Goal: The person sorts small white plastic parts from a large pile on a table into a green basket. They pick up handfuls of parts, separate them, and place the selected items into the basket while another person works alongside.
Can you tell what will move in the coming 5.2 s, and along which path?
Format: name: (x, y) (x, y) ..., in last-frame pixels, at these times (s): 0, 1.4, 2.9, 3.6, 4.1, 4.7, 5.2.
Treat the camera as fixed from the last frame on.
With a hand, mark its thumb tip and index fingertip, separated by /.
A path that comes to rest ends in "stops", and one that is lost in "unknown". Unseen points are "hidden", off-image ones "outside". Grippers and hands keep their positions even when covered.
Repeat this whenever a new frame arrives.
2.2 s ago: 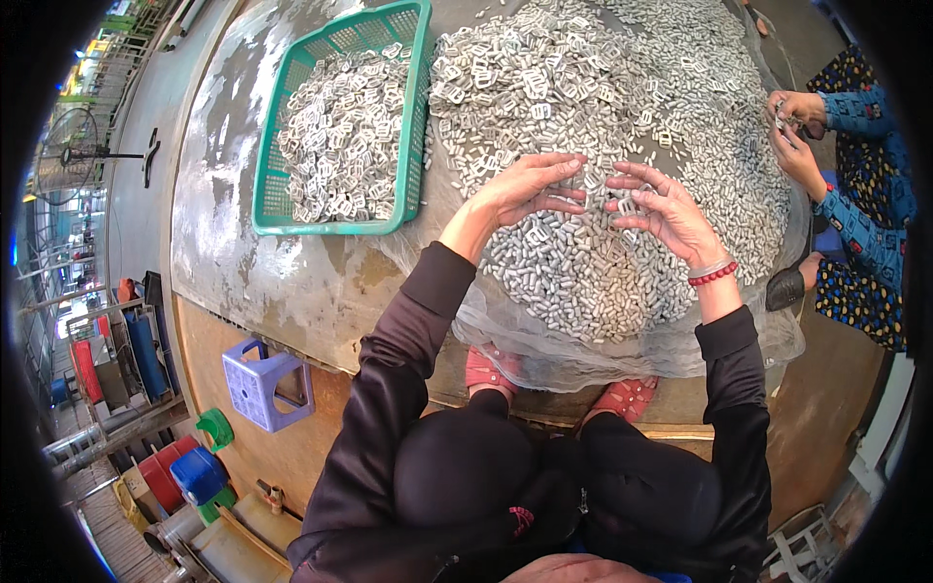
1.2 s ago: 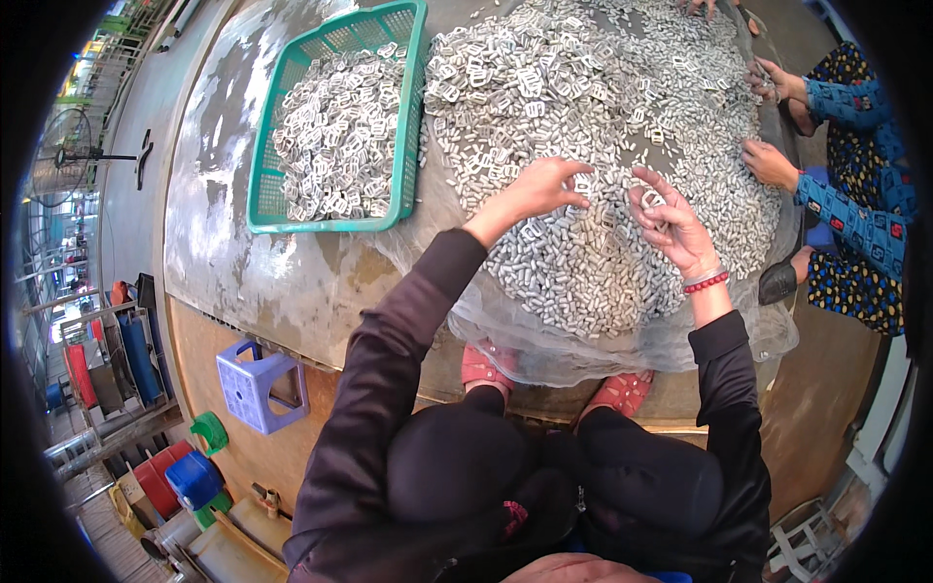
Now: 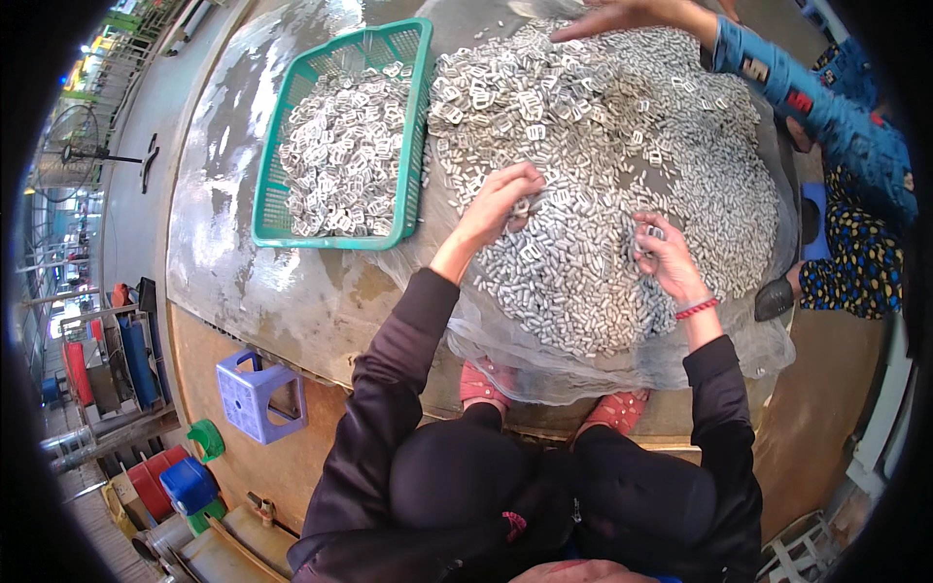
handful of white buckles: (519, 213) (396, 175) hidden hidden hidden hidden hidden
handful of white buckles: hidden hidden hidden (537, 215) (555, 213) (553, 230) hidden
small bunch of white buckles: hidden hidden hidden hidden (585, 230) (583, 242) (582, 251)
left hand: (542, 186)/(548, 191) (377, 157)/(393, 152) (527, 190)/(508, 178) (551, 226)/(546, 212) (559, 219)/(561, 201) (569, 241)/(569, 217) (555, 224)/(561, 213)
right hand: (638, 238)/(635, 221) (620, 247)/(620, 217) (607, 226)/(602, 214) (592, 229)/(581, 206) (577, 223)/(564, 213) (583, 235)/(587, 240) (579, 222)/(572, 225)

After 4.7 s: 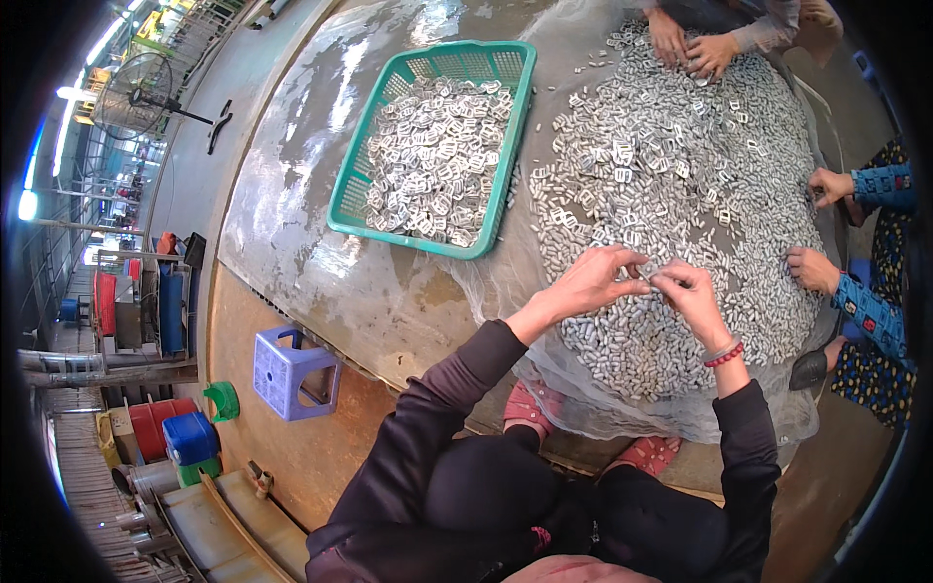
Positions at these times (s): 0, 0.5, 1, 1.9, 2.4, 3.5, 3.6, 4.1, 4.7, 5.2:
handful of white buckles: (630, 271) hidden hidden hidden hidden hidden hidden hidden (583, 218) hidden
small bunch of white buckles: (653, 287) (650, 296) (675, 269) hidden hidden hidden hidden hidden (726, 292) (717, 279)
left hand: (642, 284)/(645, 261) (632, 266)/(639, 257) (645, 254)/(655, 245) (605, 224)/(599, 226) (602, 241)/(601, 227) (612, 227)/(594, 216) (615, 229)/(599, 218) (617, 234)/(601, 226) (584, 183)/(609, 201) (635, 235)/(625, 224)
right hand: (654, 281)/(656, 286) (652, 268)/(645, 270) (673, 240)/(667, 244) (640, 226)/(643, 203) (676, 273)/(675, 266) (666, 243)/(675, 227) (664, 255)/(672, 240) (663, 277)/(666, 273) (738, 271)/(726, 285) (684, 289)/(687, 289)

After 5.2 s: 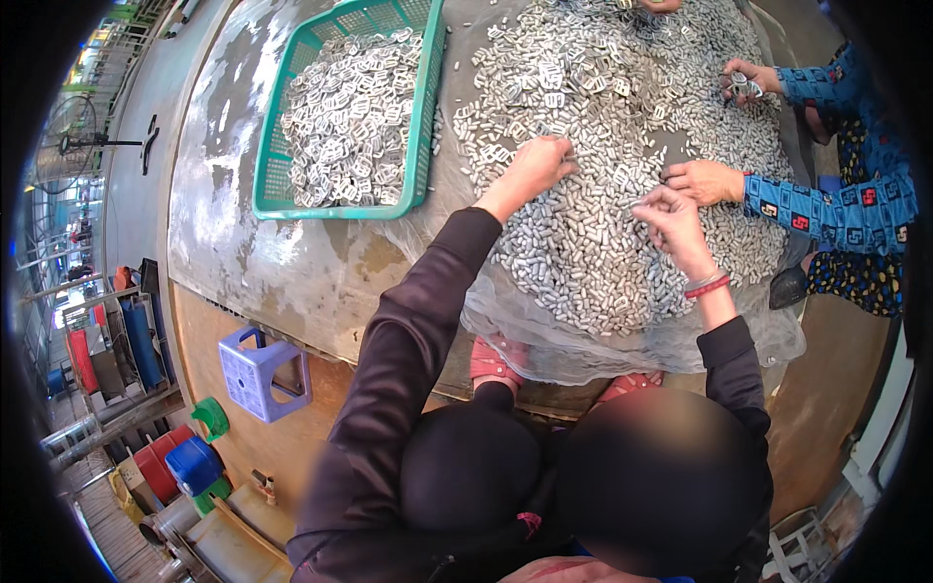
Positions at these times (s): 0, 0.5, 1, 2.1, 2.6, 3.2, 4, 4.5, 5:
handful of white buckles: hidden hidden hidden (467, 134) (479, 155) (492, 181) (518, 192) (536, 200) (576, 220)
small bunch of white buckles: (676, 200) (666, 189) hidden hidden hidden hidden (664, 224) (642, 203) hidden
left hand: (578, 162)/(565, 152) (620, 289)/(624, 281) (587, 255)/(583, 248) (464, 113)/(478, 102) (521, 162)/(501, 152) (508, 160)/(510, 173) (555, 178)/(543, 171) (544, 172)/(545, 174) (554, 172)/(593, 184)
right hand: (641, 214)/(644, 214) (648, 163)/(636, 160) (629, 198)/(633, 192) (605, 169)/(603, 146) (626, 174)/(620, 156) (622, 211)/(625, 196) (647, 191)/(629, 194) (633, 204)/(616, 172) (591, 237)/(556, 199)

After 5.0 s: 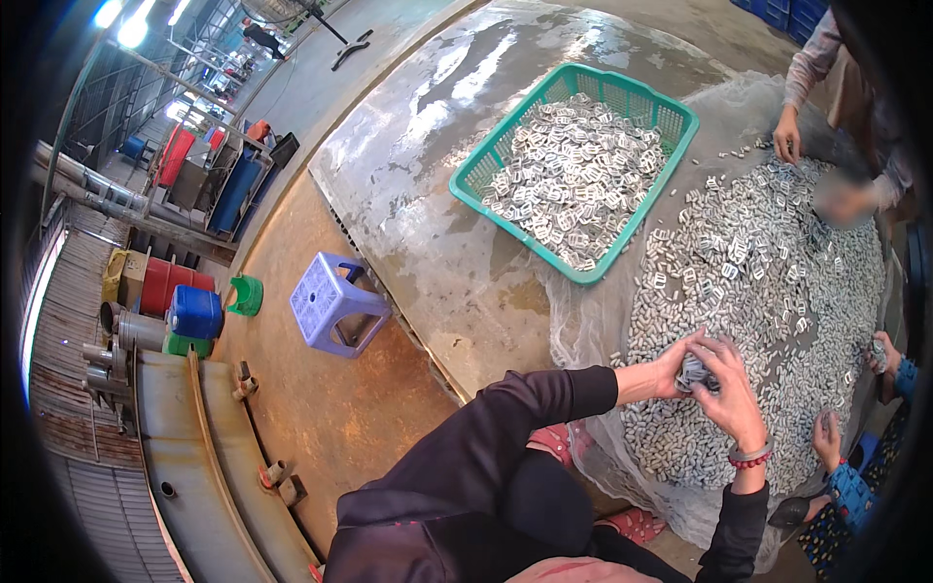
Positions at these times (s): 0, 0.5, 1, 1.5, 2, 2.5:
handful of white buckles: (695, 370) (570, 147) hidden hidden hidden hidden
left hand: (700, 325)/(716, 350) (562, 127)/(576, 123) (625, 298)/(644, 283) (626, 277)/(634, 262) (657, 286)/(658, 282) (688, 250)/(695, 242)
right hand: (703, 389)/(699, 347) (764, 354)/(768, 325) (722, 335)/(719, 295) (723, 374)/(724, 356) (726, 390)/(736, 377) (742, 335)/(751, 299)

